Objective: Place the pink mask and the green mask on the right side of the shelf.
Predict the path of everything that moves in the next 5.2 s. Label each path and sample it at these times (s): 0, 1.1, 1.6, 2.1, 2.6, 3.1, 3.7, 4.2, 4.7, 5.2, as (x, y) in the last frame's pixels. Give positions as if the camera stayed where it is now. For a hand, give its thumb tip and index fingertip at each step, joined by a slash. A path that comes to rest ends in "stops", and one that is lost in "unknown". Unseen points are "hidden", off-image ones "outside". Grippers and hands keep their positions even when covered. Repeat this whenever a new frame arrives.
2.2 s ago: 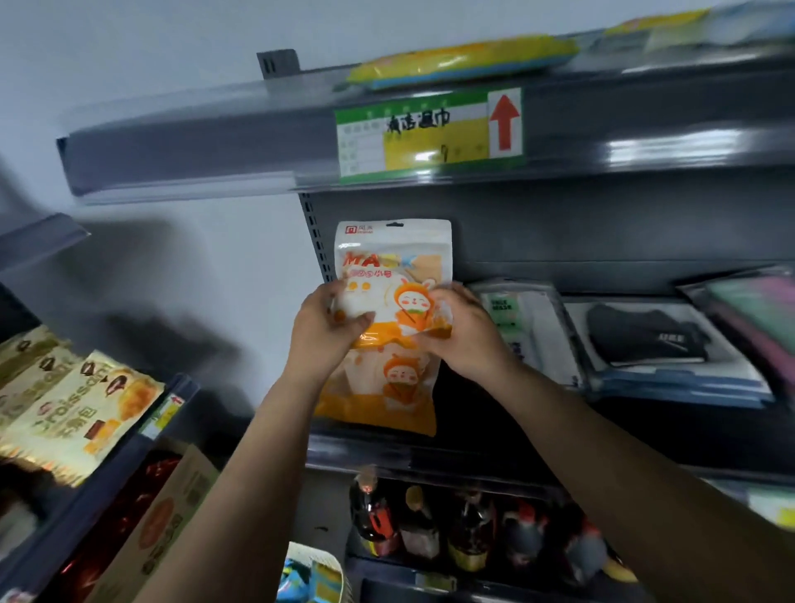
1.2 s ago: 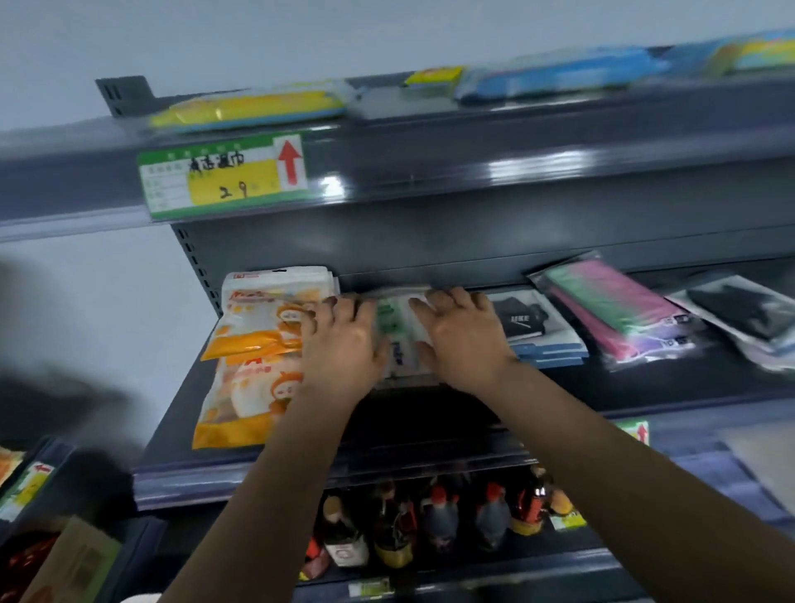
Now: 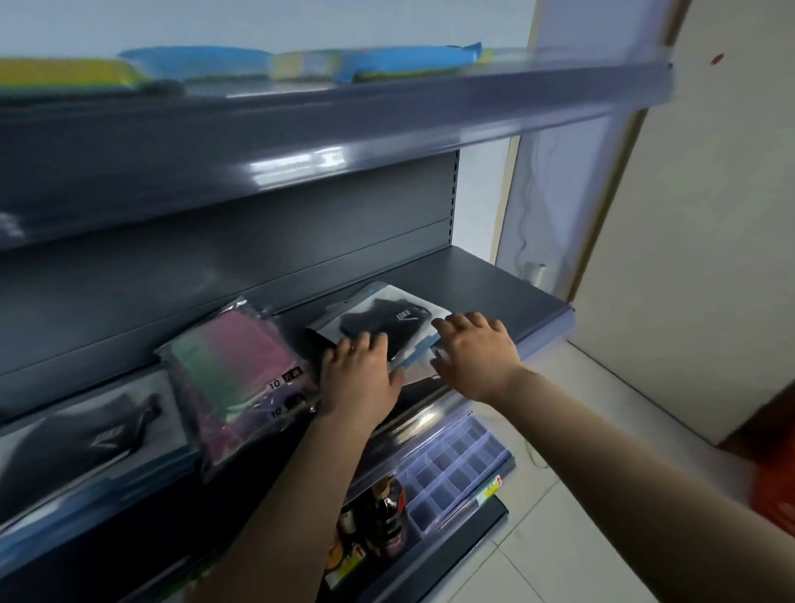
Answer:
single black mask pack: (383, 323) (411, 311) (440, 279) (360, 311) (146, 499) (59, 511) (63, 404) (64, 434) (41, 450) hidden
single clear face mask pack with green label: hidden (427, 368) (412, 325) (349, 361) outside outside outside outside outside hidden
left hand: (402, 361)/(383, 324) (396, 339)/(363, 347) (407, 350)/(369, 341) (347, 407)/(280, 400) outside outside outside outside outside (201, 416)/(181, 396)
right hand: (428, 354)/(432, 315) (443, 292)/(439, 287) (475, 271)/(474, 258) (416, 298)/(405, 278) (242, 459)/(229, 417) (141, 485)/(152, 436) (108, 381)/(121, 350) (94, 392)/(120, 348) (84, 484)/(91, 436) (254, 388)/(256, 346)

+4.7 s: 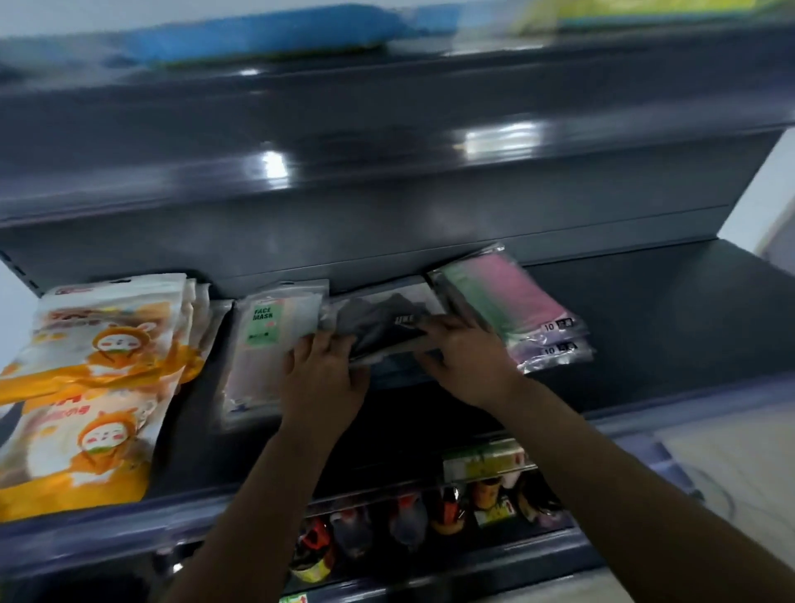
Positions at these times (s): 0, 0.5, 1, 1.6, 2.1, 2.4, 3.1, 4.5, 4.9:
stack of pink and green mask packs: (512, 305) (499, 301) (504, 302) (531, 300) (599, 296) (601, 287) (612, 283) (653, 259) (719, 266)
left hand: (364, 363)/(351, 344) (495, 332)/(473, 311) (514, 323)/(483, 314) (547, 331)/(510, 301) (614, 317)/(552, 241) (616, 312)/(541, 238) (624, 256)/(557, 173) (696, 316)/(614, 266) (744, 290)/(695, 281)
right hand: (418, 352)/(415, 321) (538, 323)/(539, 287) (541, 306)/(542, 303) (578, 339)/(574, 293) (620, 324)/(667, 224) (612, 323)/(698, 227) (618, 275)/(735, 160) (663, 320)/(686, 251) (751, 298)/(745, 258)

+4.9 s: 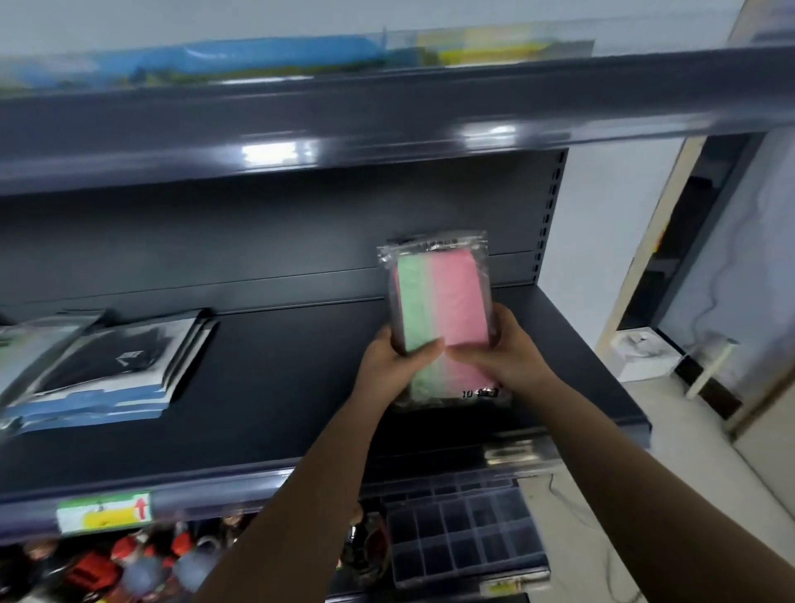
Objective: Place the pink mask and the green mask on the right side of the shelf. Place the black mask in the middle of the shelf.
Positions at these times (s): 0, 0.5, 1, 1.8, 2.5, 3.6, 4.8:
stack of pink and green mask packs: (441, 317) (468, 331) (467, 323) (455, 328) stops
stack of black mask packs: (109, 367) (109, 367) (109, 367) (109, 367) (127, 360) (161, 340) (174, 346)
left hand: (440, 345)/(416, 332) (470, 343)/(456, 326) (435, 316)/(392, 283) (105, 393)/(78, 361) (97, 398)/(99, 363) (106, 366)/(70, 316) (123, 403)/(72, 340)
right hand: (449, 353)/(475, 310) (483, 342)/(502, 320) (447, 329)/(464, 284) (135, 391)/(163, 343) (135, 362)/(161, 359) (170, 374)/(204, 299) (173, 406)/(216, 326)

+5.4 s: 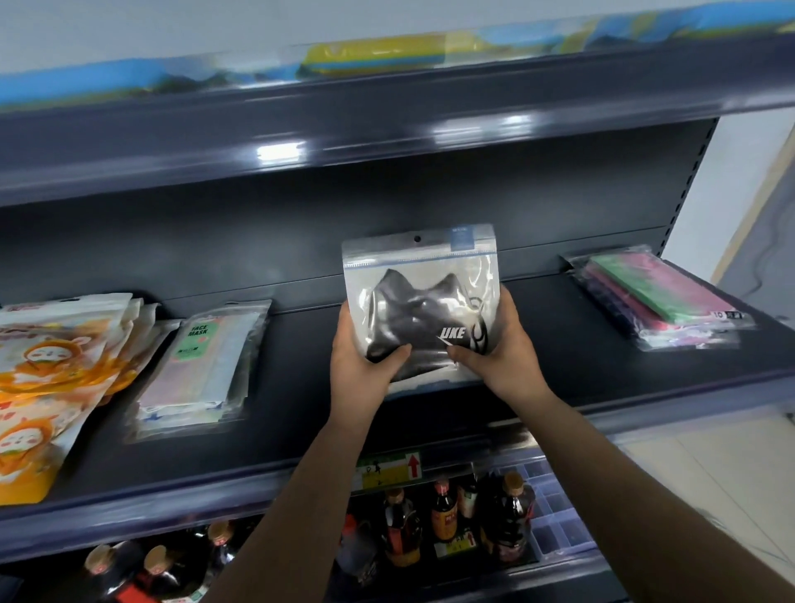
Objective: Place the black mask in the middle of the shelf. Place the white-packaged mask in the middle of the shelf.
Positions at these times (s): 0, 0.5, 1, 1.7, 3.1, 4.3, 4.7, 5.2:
stack of black mask packs: (422, 311) (489, 317) (495, 322) (505, 315) stops
stack of clear face mask packs with green labels: (201, 367) (201, 367) (201, 367) (201, 367) (218, 358) (239, 324) (227, 329) (245, 327)
left hand: (406, 348)/(375, 297) (480, 334)/(451, 319) (481, 332)/(448, 324) (341, 365)/(308, 343) (193, 382)/(188, 378) (231, 375)/(171, 309) (220, 349)/(107, 272) (232, 378)/(171, 309)
right hand: (448, 352)/(476, 288) (524, 335)/(555, 285) (514, 370)/(496, 320) (400, 365)/(387, 314) (229, 374)/(261, 347) (245, 385)/(297, 294) (234, 368)/(303, 260) (255, 386)/(302, 293)

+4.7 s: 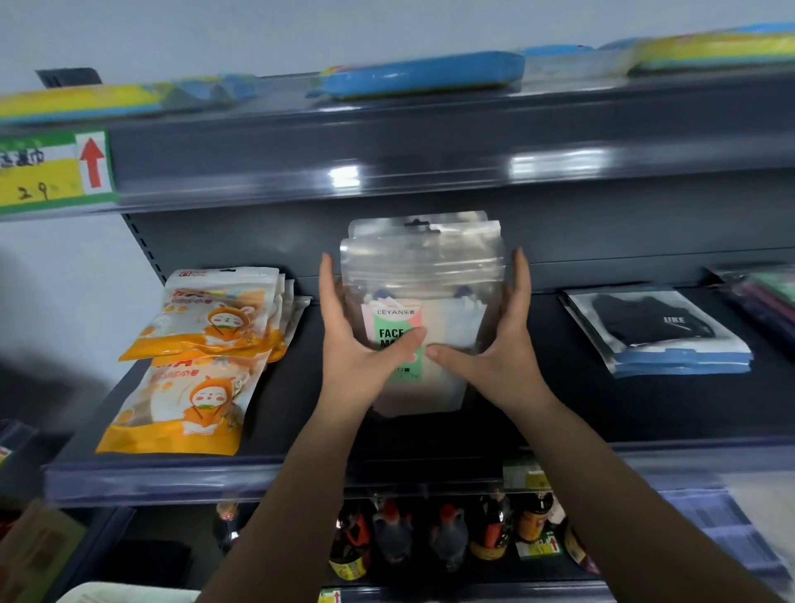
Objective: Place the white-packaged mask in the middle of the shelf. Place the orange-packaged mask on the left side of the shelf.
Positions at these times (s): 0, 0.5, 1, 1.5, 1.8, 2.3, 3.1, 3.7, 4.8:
stack of orange cartoon mask packs: (211, 315) (211, 315) (211, 315) (211, 315) (211, 315) (211, 315) (211, 315) (207, 314) (218, 291)
stack of clear face mask packs with green labels: (422, 317) (422, 315) (428, 312) (448, 309) (454, 342) (453, 333) (454, 342) stops
left hand: (421, 336)/(337, 254) (415, 364)/(362, 292) (427, 383)/(384, 316) (434, 357)/(421, 320) (451, 357)/(433, 351) (443, 372)/(416, 338) (201, 363)/(175, 328) (134, 334)/(137, 322) (182, 303)/(160, 266)
right hand: (430, 356)/(508, 256) (437, 375)/(483, 287) (444, 389)/(486, 305) (462, 360)/(485, 311) (465, 364)/(489, 340) (450, 400)/(446, 337) (259, 373)/(275, 316) (228, 325)/(252, 311) (214, 303)/(244, 266)

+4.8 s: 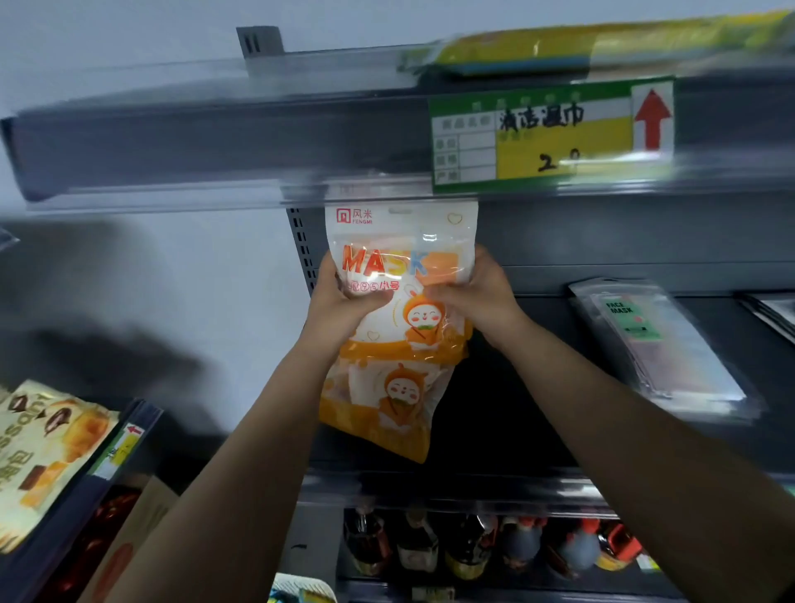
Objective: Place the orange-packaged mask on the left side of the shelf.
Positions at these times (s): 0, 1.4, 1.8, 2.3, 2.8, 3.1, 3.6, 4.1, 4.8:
stack of orange cartoon mask packs: (400, 280) (396, 337) (399, 299) (403, 355) (399, 313) (400, 284) (398, 302) (393, 299) (414, 289)
single orange cartoon mask pack: (385, 404) (393, 435) hidden hidden hidden hidden hidden hidden hidden
left hand: (394, 292)/(362, 251) (392, 348)/(375, 335) (400, 337)/(357, 291) (398, 407)/(336, 321) (396, 372)/(364, 314) (387, 283)/(372, 284) (373, 293)/(368, 307) (364, 287)/(370, 304) (391, 304)/(366, 267)
right hand: (421, 294)/(442, 254) (410, 356)/(445, 331) (421, 346)/(461, 278) (428, 418)/(472, 294) (422, 369)/(456, 284) (417, 288)/(436, 278) (399, 291)/(423, 298) (408, 284)/(420, 301) (443, 316)/(458, 277)

